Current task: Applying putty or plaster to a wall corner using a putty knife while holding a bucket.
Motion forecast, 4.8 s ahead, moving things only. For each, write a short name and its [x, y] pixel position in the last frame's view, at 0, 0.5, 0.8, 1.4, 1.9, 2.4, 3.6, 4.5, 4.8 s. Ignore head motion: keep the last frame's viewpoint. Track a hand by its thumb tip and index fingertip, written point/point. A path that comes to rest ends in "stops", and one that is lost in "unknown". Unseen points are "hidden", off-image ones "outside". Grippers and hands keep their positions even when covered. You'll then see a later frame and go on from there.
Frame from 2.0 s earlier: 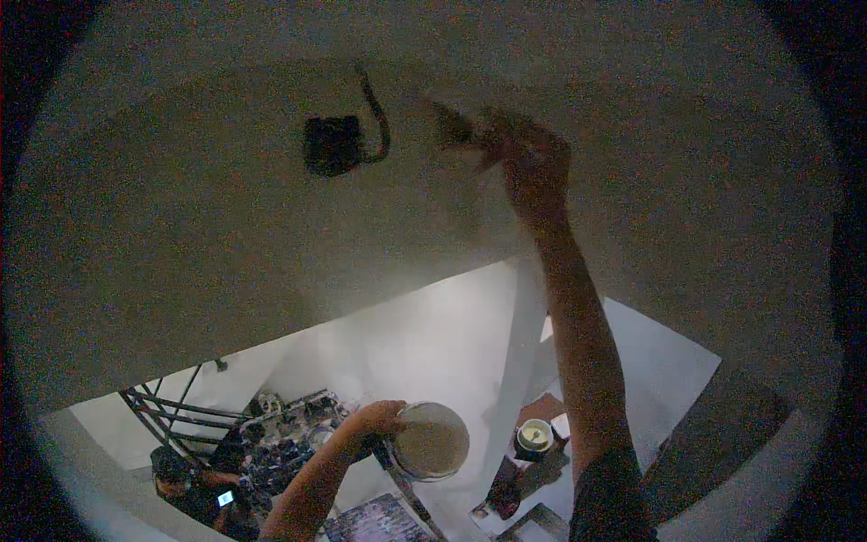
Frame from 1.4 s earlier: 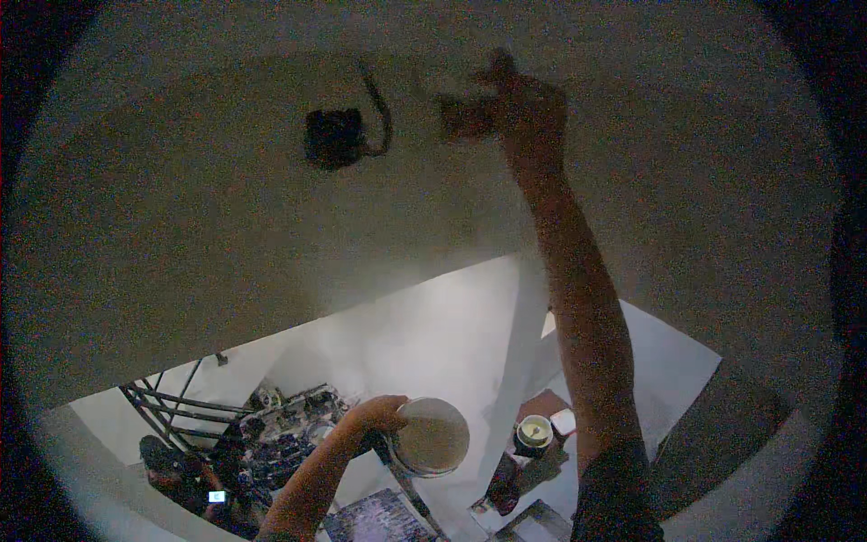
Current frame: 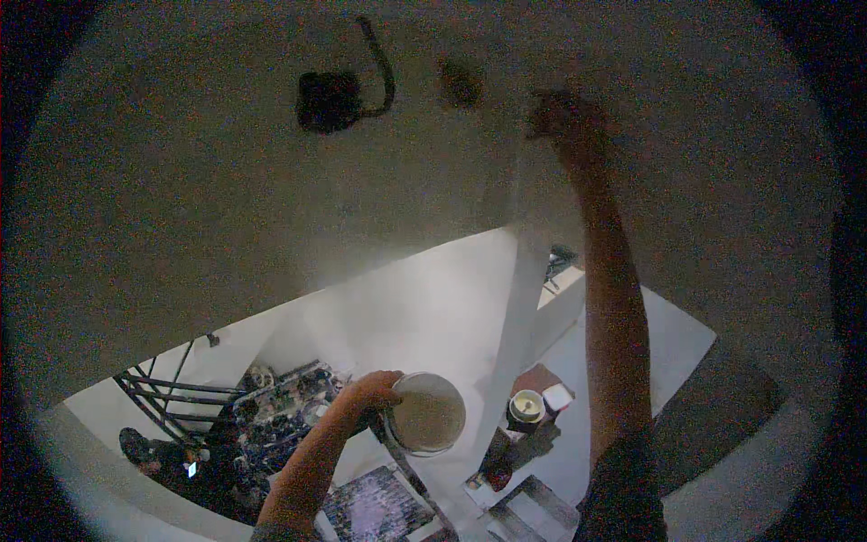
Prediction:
flat paint-covered brush: [528, 95] [545, 67] [537, 77] [543, 76] [489, 45] [527, 63] [538, 130] [487, 184] [507, 169]
right hand: [555, 127]/[556, 117] [549, 79]/[549, 62] [544, 77]/[539, 67] [557, 69]/[555, 65] [504, 52]/[497, 42] [539, 66]/[536, 66] [543, 160]/[550, 149] [502, 192]/[499, 186] [507, 179]/[506, 173]

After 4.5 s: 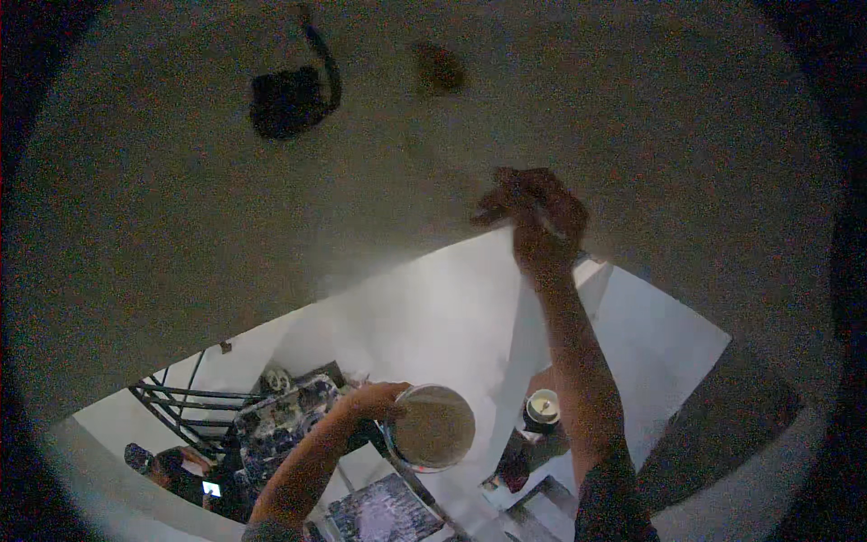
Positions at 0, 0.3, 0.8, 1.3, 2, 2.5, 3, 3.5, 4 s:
flat paint-covered brush: [481, 183] [504, 165] [519, 304] [507, 383] [559, 434] [558, 492] [553, 392] [544, 248] [526, 243]
right hand: [499, 191]/[495, 184] [504, 176]/[504, 169] [540, 325]/[515, 341] [532, 408]/[510, 405] [573, 465]/[559, 462] [575, 535]/[553, 524] [561, 415]/[562, 419] [591, 272]/[565, 259] [587, 263]/[550, 247]

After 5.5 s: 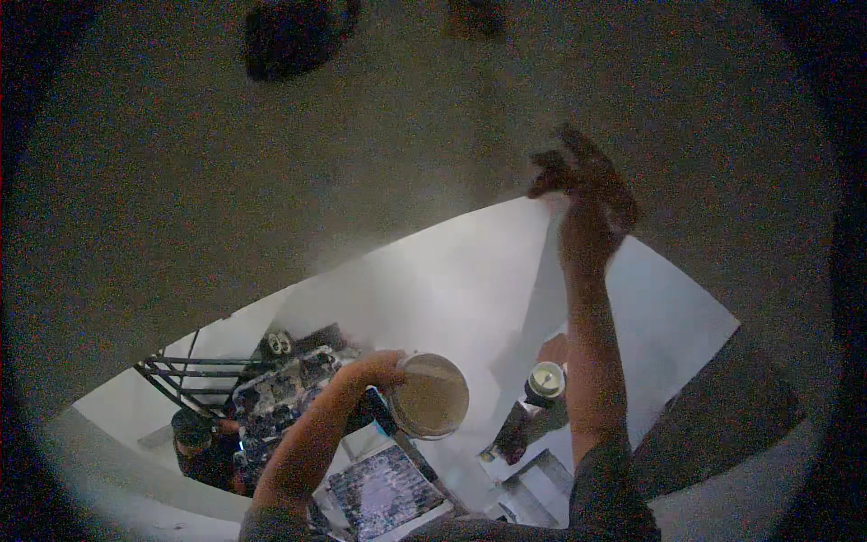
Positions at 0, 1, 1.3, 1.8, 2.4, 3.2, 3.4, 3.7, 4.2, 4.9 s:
flat paint-covered brush: [558, 142] [543, 119] [517, 116] [552, 150] [561, 138] [539, 151] [583, 174] [563, 148] [552, 162] [532, 226]
right hand: [588, 160]/[572, 139] [536, 138]/[521, 133] [531, 133]/[524, 116] [558, 163]/[558, 133] [559, 162]/[567, 131] [558, 170]/[547, 167] [602, 172]/[584, 171] [581, 168]/[567, 159] [576, 177]/[564, 171] [560, 228]/[549, 235]

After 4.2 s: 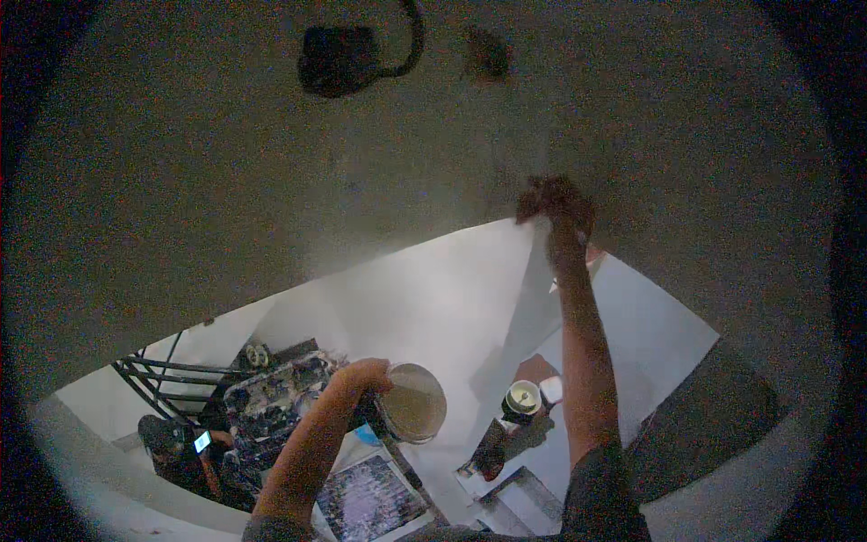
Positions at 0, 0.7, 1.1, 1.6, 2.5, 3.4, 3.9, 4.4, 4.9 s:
flat paint-covered brush: [526, 183] [506, 240] [509, 237] [486, 248] [464, 284] [472, 270] [493, 261] [505, 171] [495, 161]
left hand: [385, 383]/[384, 382] [387, 387]/[384, 379] [387, 395]/[382, 388] [394, 385]/[394, 375] [389, 379]/[394, 370] [392, 386]/[397, 389] [384, 385]/[392, 392] [395, 386]/[394, 377] [399, 385]/[399, 370]
right hand: [547, 197]/[536, 192] [532, 242]/[521, 249] [518, 239]/[506, 252] [499, 246]/[497, 260] [479, 305]/[479, 301] [488, 283]/[471, 291] [501, 275]/[495, 281] [512, 198]/[508, 197] [516, 178]/[509, 189]

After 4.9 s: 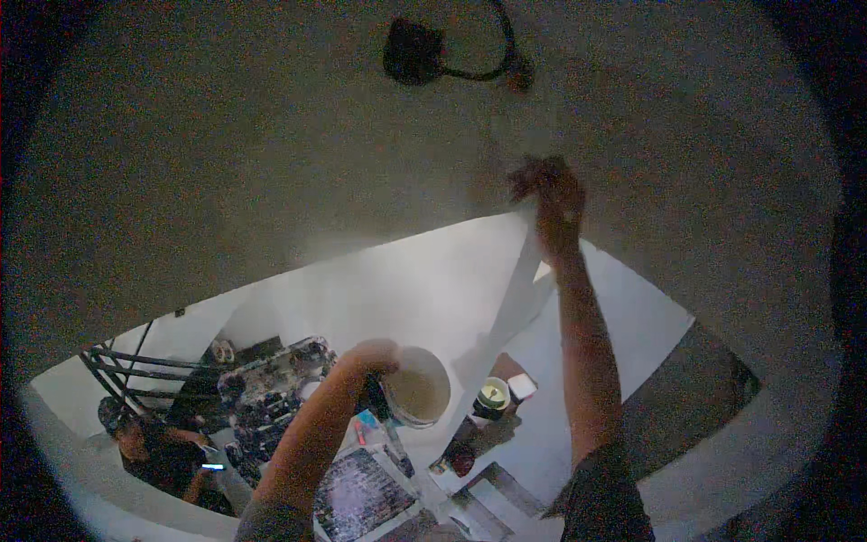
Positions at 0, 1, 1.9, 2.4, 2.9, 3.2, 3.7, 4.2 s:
flat paint-covered brush: [522, 163] [508, 206] [524, 170] [508, 167] [561, 163] [512, 182] [539, 205] [517, 228]
left hand: [398, 370]/[397, 357] [399, 371]/[394, 358] [384, 374]/[378, 362] [395, 379]/[391, 361] [388, 372]/[383, 362] [388, 376]/[381, 364] [393, 375]/[388, 363] [394, 368]/[387, 353]
right hand: [540, 177]/[528, 186] [515, 227]/[512, 214] [515, 197]/[523, 166] [506, 210]/[504, 169] [576, 184]/[563, 171] [532, 189]/[519, 187] [551, 211]/[527, 212] [538, 238]/[516, 238]

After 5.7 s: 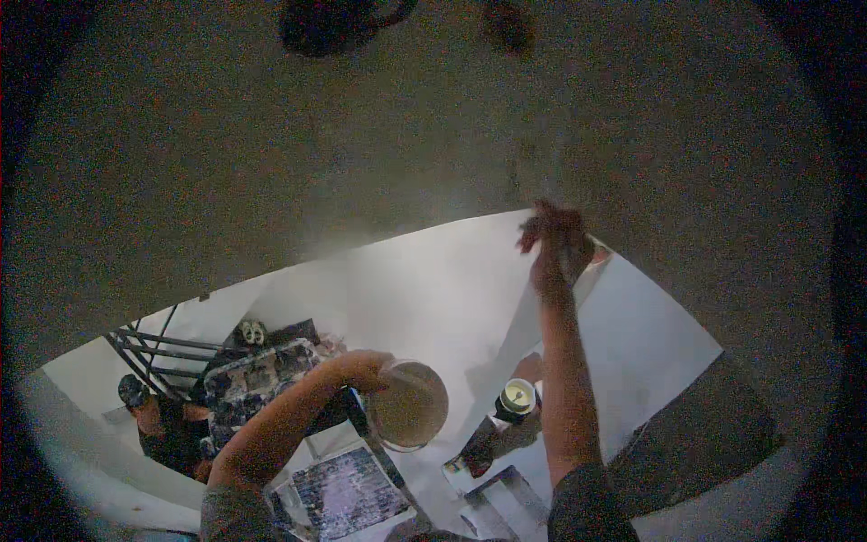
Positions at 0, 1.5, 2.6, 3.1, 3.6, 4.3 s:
small round bucket of beige compound: [406, 404] [410, 398] [413, 397] [391, 397] [411, 403] [427, 404]
flat paint-covered brush: [539, 206] [442, 434] [435, 449] [430, 472] [456, 468] hidden
left hand: [384, 390]/[388, 373] [388, 382]/[385, 372] [397, 384]/[395, 373] [405, 396]/[402, 387] [399, 386]/[394, 367] [408, 385]/[423, 359]
right hand: [546, 216]/[532, 220] [463, 443]/[458, 433] [450, 469]/[448, 457] [448, 491]/[446, 478] [473, 485]/[467, 474] [411, 398]/[415, 383]

